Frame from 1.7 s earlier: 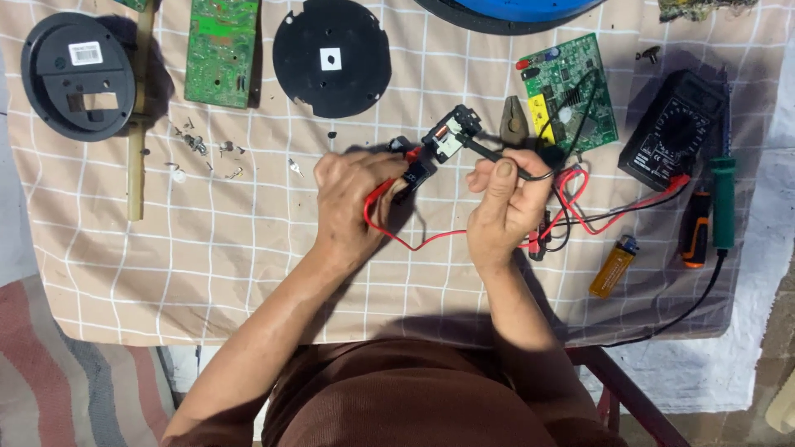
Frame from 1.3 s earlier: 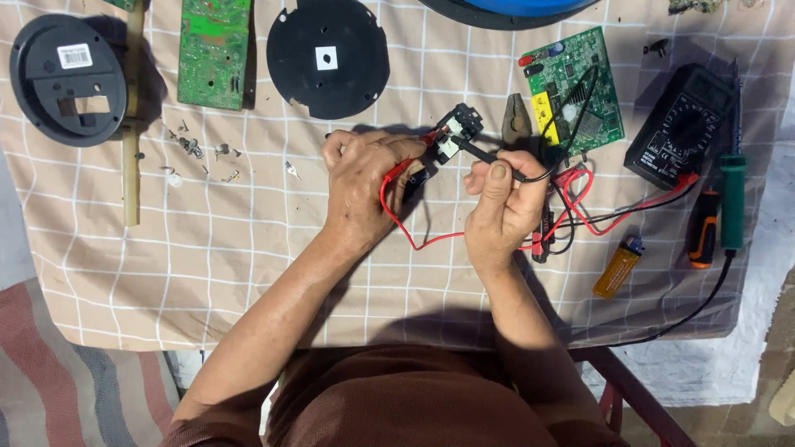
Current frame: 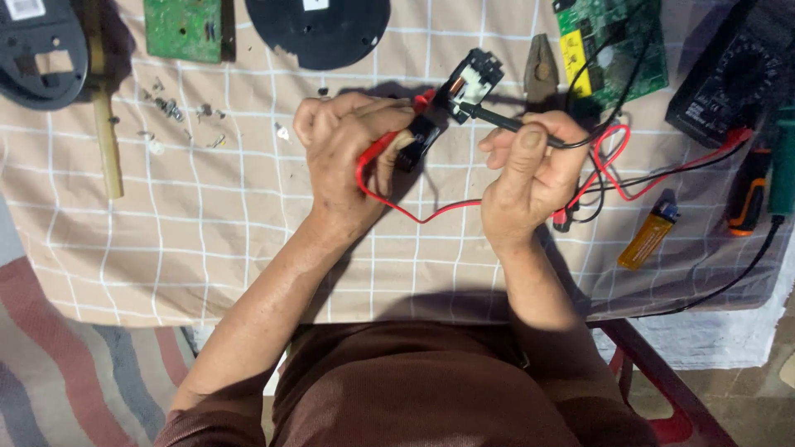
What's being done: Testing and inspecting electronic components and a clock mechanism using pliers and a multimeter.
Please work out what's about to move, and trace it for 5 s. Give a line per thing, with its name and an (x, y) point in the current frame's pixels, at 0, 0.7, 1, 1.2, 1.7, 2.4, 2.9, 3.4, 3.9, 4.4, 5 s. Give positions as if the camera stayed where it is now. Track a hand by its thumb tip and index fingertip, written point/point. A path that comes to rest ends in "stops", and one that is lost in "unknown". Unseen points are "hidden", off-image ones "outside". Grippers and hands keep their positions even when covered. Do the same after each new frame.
red multimeter probe: (385, 140) (348, 202) (346, 205) (342, 206) (356, 197) (322, 223) (331, 139) (342, 135) (345, 140) (335, 150) (371, 196)
black multimeter probe: (504, 122) (476, 165) (463, 176) (462, 173) (479, 152) (490, 122) (476, 119) (470, 115) (451, 118) (442, 141) (402, 212)
black clock mechanism with battery: (421, 134) (407, 122) stops
left hand: (414, 131)/(412, 118) (354, 209)/(358, 192) (352, 210)/(355, 193) (350, 215)/(355, 194) (372, 200)/(368, 188) (327, 232)/(329, 208) (343, 144)/(335, 128) (351, 137)/(347, 124) (357, 139)/(354, 128) (349, 150)/(346, 137) (369, 206)/(381, 157)
right hand: (537, 132)/(524, 122) (492, 159)/(500, 157) (481, 171)/(489, 166) (477, 168)/(484, 166) (508, 147)/(494, 150) (536, 120)/(515, 110) (488, 108)/(486, 102) (467, 102)/(461, 107) (453, 105)/(450, 104) (439, 128)/(443, 126) (365, 194)/(369, 182)

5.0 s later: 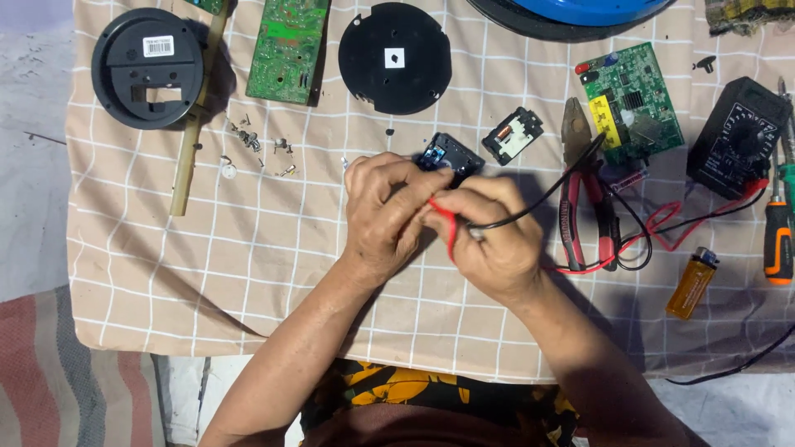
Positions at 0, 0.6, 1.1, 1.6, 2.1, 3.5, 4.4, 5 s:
red multimeter probe: (440, 209) (480, 172) (502, 166) (505, 157) (492, 162) (575, 132) (490, 167) (487, 168)
black multimeter probe: (470, 225) (515, 173) (513, 175) (500, 177) (487, 177) (570, 152) (483, 180) (483, 182)
black clock mechanism with battery: (450, 159) (446, 169) stops
left hand: (439, 216)/(450, 175) (465, 217)/(417, 153) (456, 210)/(418, 148) (453, 210)/(419, 145) (456, 214)/(428, 149) (456, 212)/(419, 150) (460, 212)/(428, 149) (460, 213)/(428, 147)
right hand: (433, 208)/(440, 194) (492, 160)/(503, 156) (489, 170)/(490, 163) (512, 145)/(505, 146) (497, 151)/(490, 154) (592, 118)/(579, 129) (492, 156)/(488, 160) (491, 158)/(489, 161)

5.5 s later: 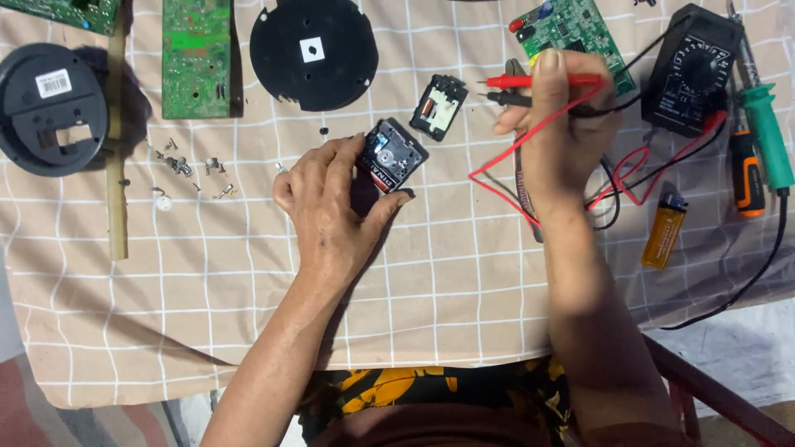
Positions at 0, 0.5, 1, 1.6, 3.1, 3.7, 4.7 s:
red multimeter probe: (537, 82) (506, 88) outside (768, 31) (681, 50) (680, 46) (474, 189)
black multimeter probe: (527, 101) (497, 108) outside (733, 56) (658, 74) (660, 71) (496, 205)
left hand: (408, 196)/(359, 140) (411, 196)/(363, 140) (390, 178)/(369, 158) (343, 167)/(334, 152) outside (435, 7)/outside (451, 202)/(460, 149)
right hand: (552, 58)/(552, 74) (514, 71)/(513, 76) outside outside/(784, 24) (706, 44)/(690, 42) (691, 33)/(686, 35) (447, 209)/(474, 166)

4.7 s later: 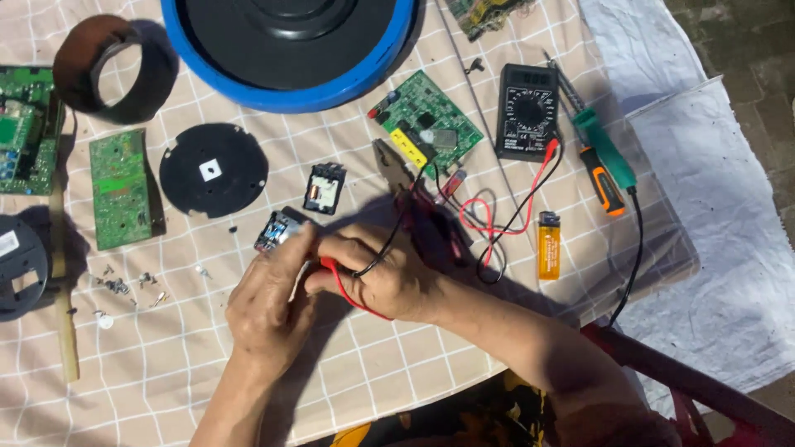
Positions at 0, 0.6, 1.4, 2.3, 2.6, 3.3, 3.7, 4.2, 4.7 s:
red multimeter probe: (325, 262) (217, 243) (233, 242) (217, 242) (224, 242) (219, 244) (220, 243) (265, 231) (271, 229)
black multimeter probe: (345, 271) (344, 215) (325, 225) (327, 216) (321, 227) (316, 228) (315, 229) (346, 182) (347, 190)
black clock mechanism with battery: (282, 231) (282, 231) (270, 237) (240, 247) (236, 248) (215, 257) (201, 262) stops
left hand: (313, 275)/(304, 235) (232, 244)/(219, 243) (231, 242)/(233, 232) (213, 241)/(215, 229) (217, 244)/(218, 232) (213, 242)/(216, 232) (214, 239)/(216, 231) (269, 238)/(262, 226) (271, 235)/(267, 226)
right hand: (306, 284)/(316, 246) (346, 212)/(351, 201) (334, 225)/(332, 214) (339, 217)/(340, 204) (327, 228)/(325, 217) (327, 229)/(324, 220) (325, 229)/(324, 221) (357, 181)/(362, 175) (354, 185)/(356, 180)

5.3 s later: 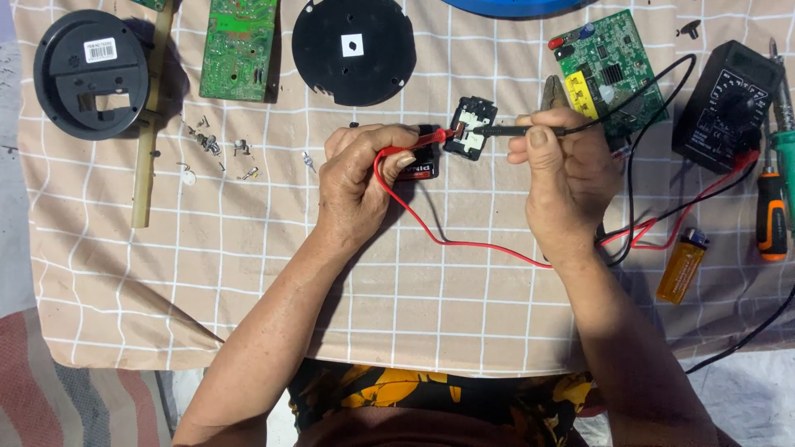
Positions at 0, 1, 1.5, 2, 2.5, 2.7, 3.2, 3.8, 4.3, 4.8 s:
red multimeter probe: (419, 142) (415, 143) (366, 133) (372, 139) (372, 137) (390, 134) (427, 146) (424, 147) (426, 151) (375, 132)
black multimeter probe: (517, 130) (513, 131) (479, 157) (465, 159) (479, 156) (538, 125) (518, 134) (516, 135) (509, 137) (487, 158)
left hand: (415, 151)/(415, 137) (413, 151)/(412, 143) (363, 135)/(364, 120) (375, 142)/(376, 124) (371, 138)/(371, 117) (376, 150)/(380, 131) (416, 161)/(423, 151) (413, 161)/(420, 155) (417, 160)/(424, 162) (369, 142)/(355, 113)
right hand: (538, 127)/(535, 123) (534, 130)/(533, 125) (494, 159)/(494, 149) (477, 162)/(478, 150) (493, 153)/(485, 148) (576, 132)/(565, 121) (538, 135)/(537, 124) (535, 134)/(534, 126) (529, 134)/(529, 128) (506, 163)/(507, 151)

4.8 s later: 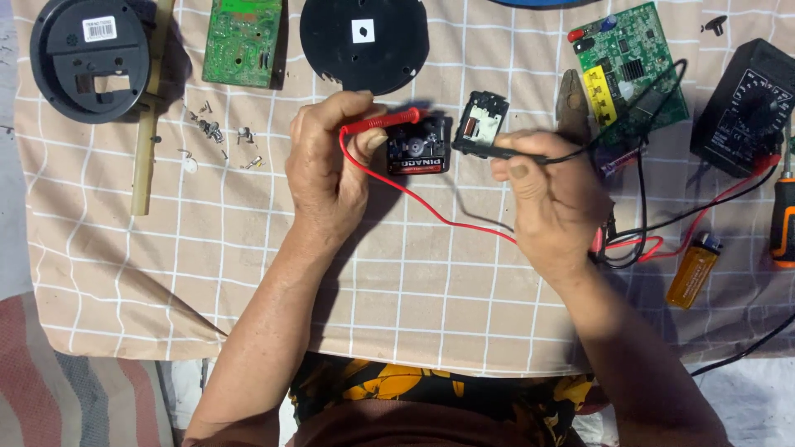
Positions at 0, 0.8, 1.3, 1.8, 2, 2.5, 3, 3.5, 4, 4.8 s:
red multimeter probe: (384, 122) (383, 125) (400, 133) (400, 130) (399, 130) (456, 154) (453, 152) (374, 120) (398, 128) (400, 133)
black multimeter probe: (499, 153) (502, 147) (488, 148) (490, 145) (489, 145) (550, 130) (534, 136) (499, 146) (494, 140) (490, 141)
black clock mechanism with battery: (417, 147) (436, 125) stops
left hand: (378, 132)/(364, 101) (379, 132)/(379, 113) (402, 138)/(400, 122) (398, 137)/(399, 125) (397, 135)/(399, 125) (457, 177)/(459, 163) (455, 166)/(456, 151) (367, 127)/(361, 106) (400, 136)/(395, 119) (400, 139)/(397, 129)
right hand: (519, 158)/(520, 146) (511, 155)/(510, 138) (500, 158)/(498, 140) (499, 151)/(498, 137) (500, 150)/(498, 136) (573, 125)/(569, 117) (552, 130)/(546, 120) (512, 155)/(515, 137) (506, 150)/(510, 132) (500, 149)/(502, 134)

